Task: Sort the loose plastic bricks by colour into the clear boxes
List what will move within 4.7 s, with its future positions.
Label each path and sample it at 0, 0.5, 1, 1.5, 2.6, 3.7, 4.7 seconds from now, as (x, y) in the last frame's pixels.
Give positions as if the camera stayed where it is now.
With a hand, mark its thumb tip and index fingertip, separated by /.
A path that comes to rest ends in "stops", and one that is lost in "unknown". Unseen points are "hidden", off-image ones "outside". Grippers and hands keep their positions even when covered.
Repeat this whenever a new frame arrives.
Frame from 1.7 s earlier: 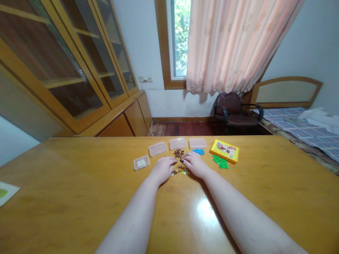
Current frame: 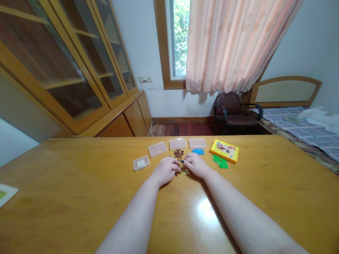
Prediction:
small yellow and white plastic bricks: (183, 172) (183, 172) (183, 172) (183, 172) (172, 175) (180, 172) (180, 172)
left hand: (174, 169)/(182, 173) (172, 166)/(178, 169) (172, 165)/(178, 167) (172, 165)/(178, 160) (167, 162)/(174, 158) (172, 165)/(179, 167) (172, 165)/(178, 166)
right hand: (182, 161)/(185, 169) (181, 165)/(183, 172) (182, 160)/(184, 166) (183, 159)/(184, 164) (176, 176)/(172, 171) (186, 162)/(181, 165) (186, 164)/(179, 168)

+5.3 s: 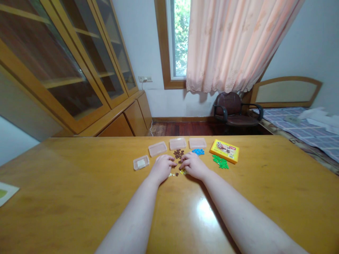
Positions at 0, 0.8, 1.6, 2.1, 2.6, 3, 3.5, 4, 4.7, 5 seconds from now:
small yellow and white plastic bricks: (179, 173) (179, 173) (179, 173) (179, 173) (179, 173) (179, 173) (179, 173) (179, 173) (172, 171) (170, 170)
left hand: (171, 165)/(177, 166) (170, 165)/(178, 162) (169, 164)/(175, 165) (170, 165)/(178, 161) (172, 164)/(177, 162) (172, 162)/(177, 160) (174, 163)/(175, 157) (170, 158)/(173, 157) (158, 154)/(166, 152) (159, 166)/(162, 159)
right hand: (185, 165)/(179, 169) (185, 165)/(179, 167) (182, 167)/(177, 165) (184, 162)/(181, 161) (182, 163)/(180, 162) (187, 157)/(185, 157) (185, 159)/(184, 156) (185, 156)/(181, 157) (161, 171)/(158, 165) (173, 163)/(169, 157)

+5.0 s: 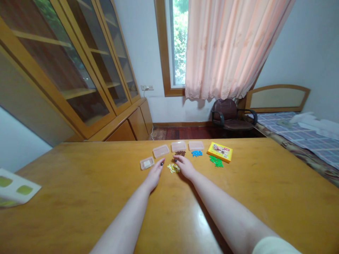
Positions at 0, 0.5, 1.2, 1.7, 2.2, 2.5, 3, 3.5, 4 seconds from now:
left hand: (163, 166)/(166, 161) (158, 172)/(155, 163) (161, 172)/(168, 167) (161, 175)/(167, 167) (163, 170)/(166, 162) (165, 173)/(172, 166) (169, 171)/(171, 163) (164, 171)/(162, 164) (165, 172)/(161, 164)
right hand: (175, 163)/(172, 159) (165, 172)/(163, 162) (175, 160)/(176, 165) (176, 165)/(171, 165) stops

